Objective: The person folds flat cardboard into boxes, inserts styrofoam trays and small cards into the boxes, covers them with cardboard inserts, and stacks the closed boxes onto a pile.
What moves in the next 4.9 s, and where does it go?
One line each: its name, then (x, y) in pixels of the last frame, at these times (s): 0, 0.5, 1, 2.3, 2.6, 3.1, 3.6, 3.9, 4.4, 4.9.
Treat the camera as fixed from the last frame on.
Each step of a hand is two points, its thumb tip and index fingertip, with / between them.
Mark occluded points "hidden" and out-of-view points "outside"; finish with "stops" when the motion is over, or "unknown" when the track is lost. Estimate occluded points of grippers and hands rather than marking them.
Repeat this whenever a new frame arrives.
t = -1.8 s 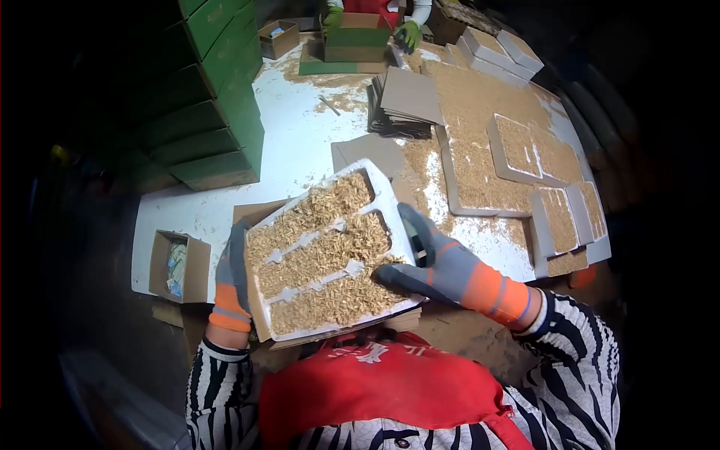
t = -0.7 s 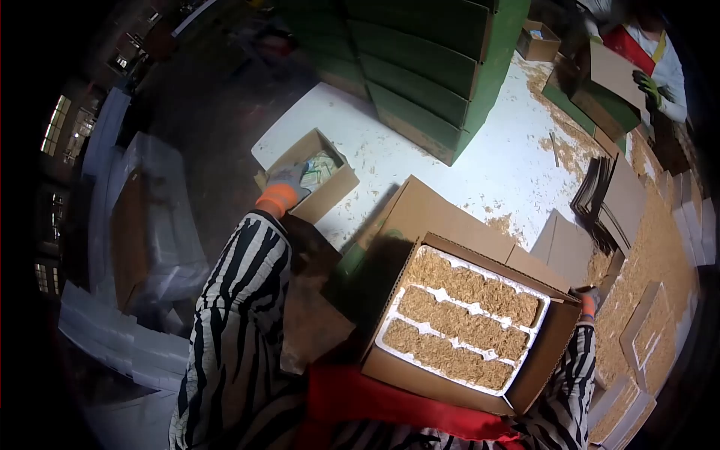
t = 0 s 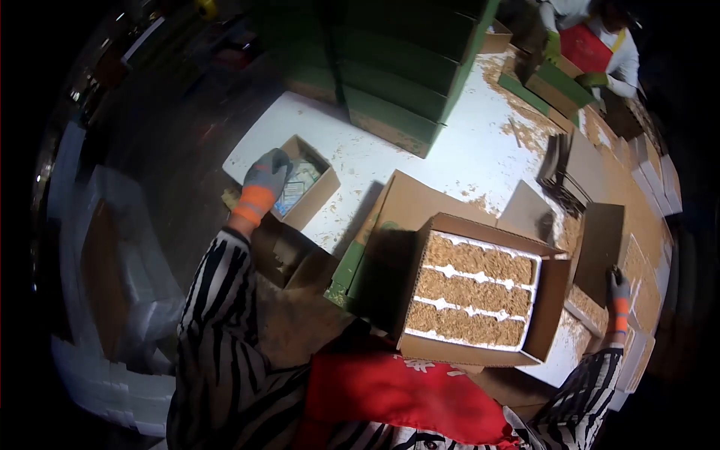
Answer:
cardboard insert sheet: (599, 250) (502, 278) (473, 294) hidden hidden hidden hidden hidden hidden hidden
green and brown cardboard box: (394, 231) (394, 231) (394, 231) (394, 231) (394, 231) (460, 262) (527, 309) (501, 281) stops
left hand: (283, 166)/(281, 161) (428, 283)/(435, 254) (438, 292)/(426, 268) outside outside (365, 219)/(362, 206) (444, 276)/(458, 256) (477, 224)/(464, 201) (488, 263)/(480, 238) (482, 289)/(510, 233)
right hand: (609, 272)/(611, 264) (515, 338)/(506, 318) (547, 303)/(554, 273) unknown

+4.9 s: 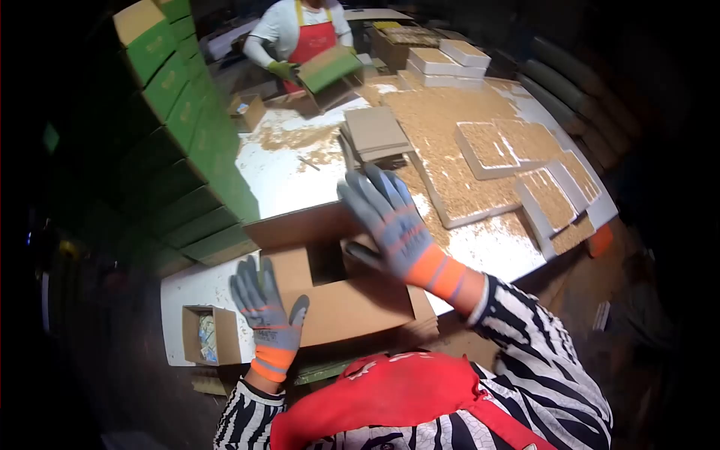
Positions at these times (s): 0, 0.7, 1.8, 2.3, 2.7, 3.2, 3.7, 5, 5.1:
green and brown cardboard box: (332, 276) (332, 270) (306, 301) (319, 298) (372, 321) (372, 321) (372, 321) (351, 280) (346, 235)
styrofoam tray filled with husks: (472, 193) (472, 193) (477, 270) (420, 234) (352, 280) (347, 296) (347, 296) hidden hidden
cardboard insert sheet: (364, 202) (364, 202) (364, 202) (364, 202) (364, 202) (364, 202) (373, 207) (352, 280) (352, 280)
left hand: (303, 300)/(264, 262) (229, 297)/(258, 285) (263, 292)/(262, 291) (278, 281)/(278, 280) (262, 296)/(264, 284) (212, 348)/(201, 339) (191, 347)/(187, 348) (315, 302)/(288, 288) (279, 268)/(270, 254)
right hand: (354, 240)/(345, 196) (402, 311)/(408, 289) (502, 286)/(507, 280) (495, 245)/(483, 225) (360, 268)/(359, 236) (366, 199)/(365, 183) (391, 197)/(396, 183) (379, 262)/(374, 240) (398, 217)/(382, 204)

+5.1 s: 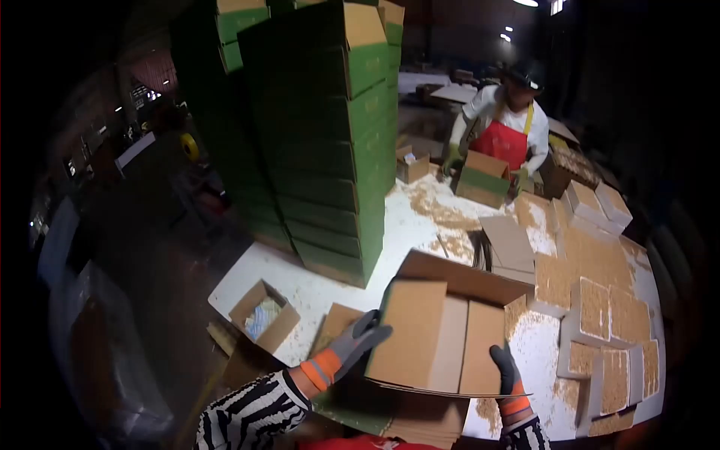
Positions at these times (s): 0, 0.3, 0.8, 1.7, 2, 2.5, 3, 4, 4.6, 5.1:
green and brown cardboard box: (444, 332) (521, 51) outside hidden hidden (326, 1) hidden hidden hidden hidden
green and brown cardboard box: (343, 366) (343, 366) (343, 366) (393, 355) (425, 359) (414, 362) (387, 370) (423, 379) (406, 372) (415, 371)
styrofoam tray filled with husks: (592, 309) (592, 309) (592, 309) (592, 309) (592, 309) (592, 309) (592, 309) (592, 309) (592, 311) (577, 320)
left hand: (382, 327)/(377, 308) (233, 67)/(230, 60) (257, 58)/(257, 55) (312, 336)/(303, 323) (325, 329)/(336, 311) (342, 308)/(353, 296) (375, 347)/(379, 359) (329, 323)/(357, 326) (354, 350)/(342, 333) (363, 339)/(360, 327)
right hand: (498, 347)/(491, 327) (582, 132)/(559, 111) (369, 1)/(369, 16) (471, 363)/(484, 358) (498, 364)/(513, 348) (432, 417)/(448, 396) (415, 415)/(421, 381) (446, 443)/(451, 432) (581, 328)/(578, 339) (583, 352)/(585, 349)

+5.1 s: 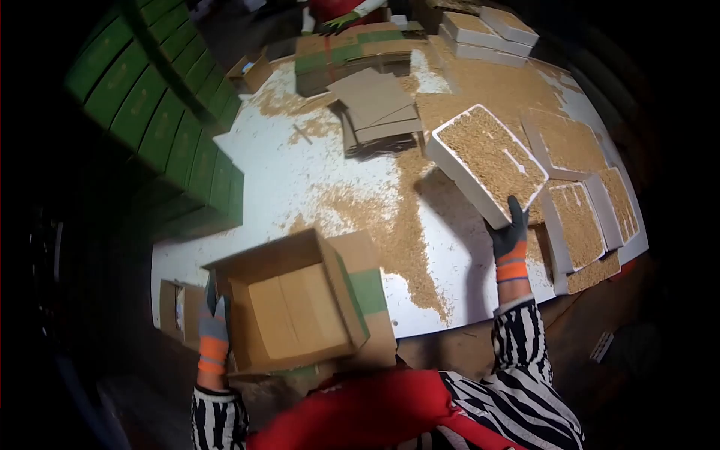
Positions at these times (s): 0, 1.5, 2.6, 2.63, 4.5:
green and brown cardboard box: (287, 306) (261, 316) (261, 316) (261, 316) hidden
styrofoam tray filled with husks: (488, 161) (275, 323) (275, 323) (275, 323) hidden
cardboard insert sheet: (369, 96) (364, 91) (276, 217) (234, 247) hidden
left hand: (221, 297)/(218, 284) (175, 328)/(173, 323) (220, 324)/(214, 307) (234, 330)/(228, 311) unknown
right hand: (514, 202)/(517, 195) (356, 120)/(377, 98) (290, 283)/(263, 261) (270, 302)/(238, 284) unknown

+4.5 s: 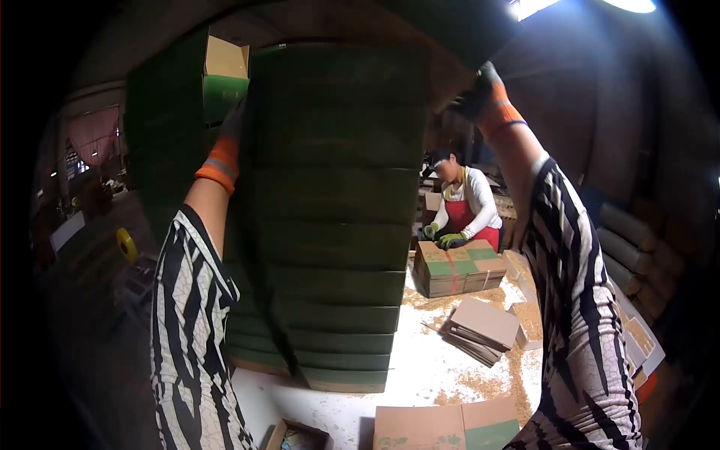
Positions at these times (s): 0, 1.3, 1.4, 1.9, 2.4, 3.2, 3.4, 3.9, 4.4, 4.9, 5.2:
small cardboard box of cards: hidden (313, 449) (326, 448) (452, 438) (457, 435) (463, 429) stops
pile of flattened boxes: hidden (445, 432) (445, 435) (537, 407) (541, 407) (546, 406) stops
tall stack of green boxes: (332, 219) (332, 219) (332, 219) (332, 219) (317, 206) (329, 304) (272, 326) (207, 324) (190, 325) (197, 337) (221, 344)
green and brown cardboard box: (444, 427) (449, 421) (449, 424) (536, 400) (540, 401) (546, 402) stops
left hand: (261, 91)/(256, 90) (274, 441)/(290, 447) (284, 441)/outside (401, 436)/(383, 431) (289, 266)/(254, 244) (240, 336)/(210, 312) (188, 345)/(158, 326) (142, 359)/(122, 344) (121, 328)/(107, 313) (114, 304)/(106, 290) (111, 316)/(104, 300)
right hand: (476, 53)/(450, 61) (368, 447)/(364, 432) (368, 448)/(366, 436) (475, 412)/(473, 410) (391, 323)/(384, 325) (396, 375)/(380, 378) (364, 389)/(347, 389) (303, 376)/(303, 371) (291, 370)/(293, 364) (289, 368)/(290, 363) (312, 393)/(310, 390)

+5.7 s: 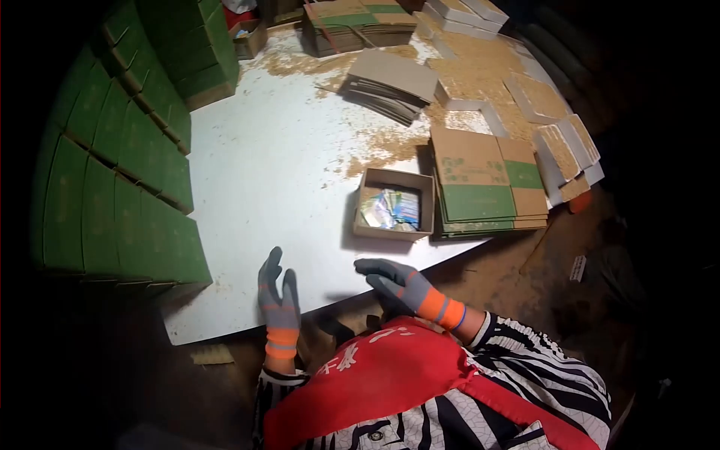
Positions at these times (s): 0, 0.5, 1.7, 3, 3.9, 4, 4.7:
small cardboard box of cards: (394, 206) (376, 216) (312, 282) stops
pile of flattened boxes: (489, 183) (471, 186) (467, 213) stops
green and brown cardboard box: (489, 177) (471, 179) (482, 208) (480, 198) (502, 166) (469, 176) (408, 207)
left hand: (286, 271)/(270, 250) (346, 235)/(334, 224) (509, 210)/(498, 198) (528, 189)/(502, 199) (512, 180)/(499, 159) (426, 176)/(441, 173) (418, 189)/(395, 179)
right hand: (375, 279)/(363, 264) (537, 180)/(540, 176) (562, 167)/(572, 140) (558, 220)/(544, 204) (575, 168)/(565, 156) (566, 199)/(568, 183) (553, 177)/(565, 168)

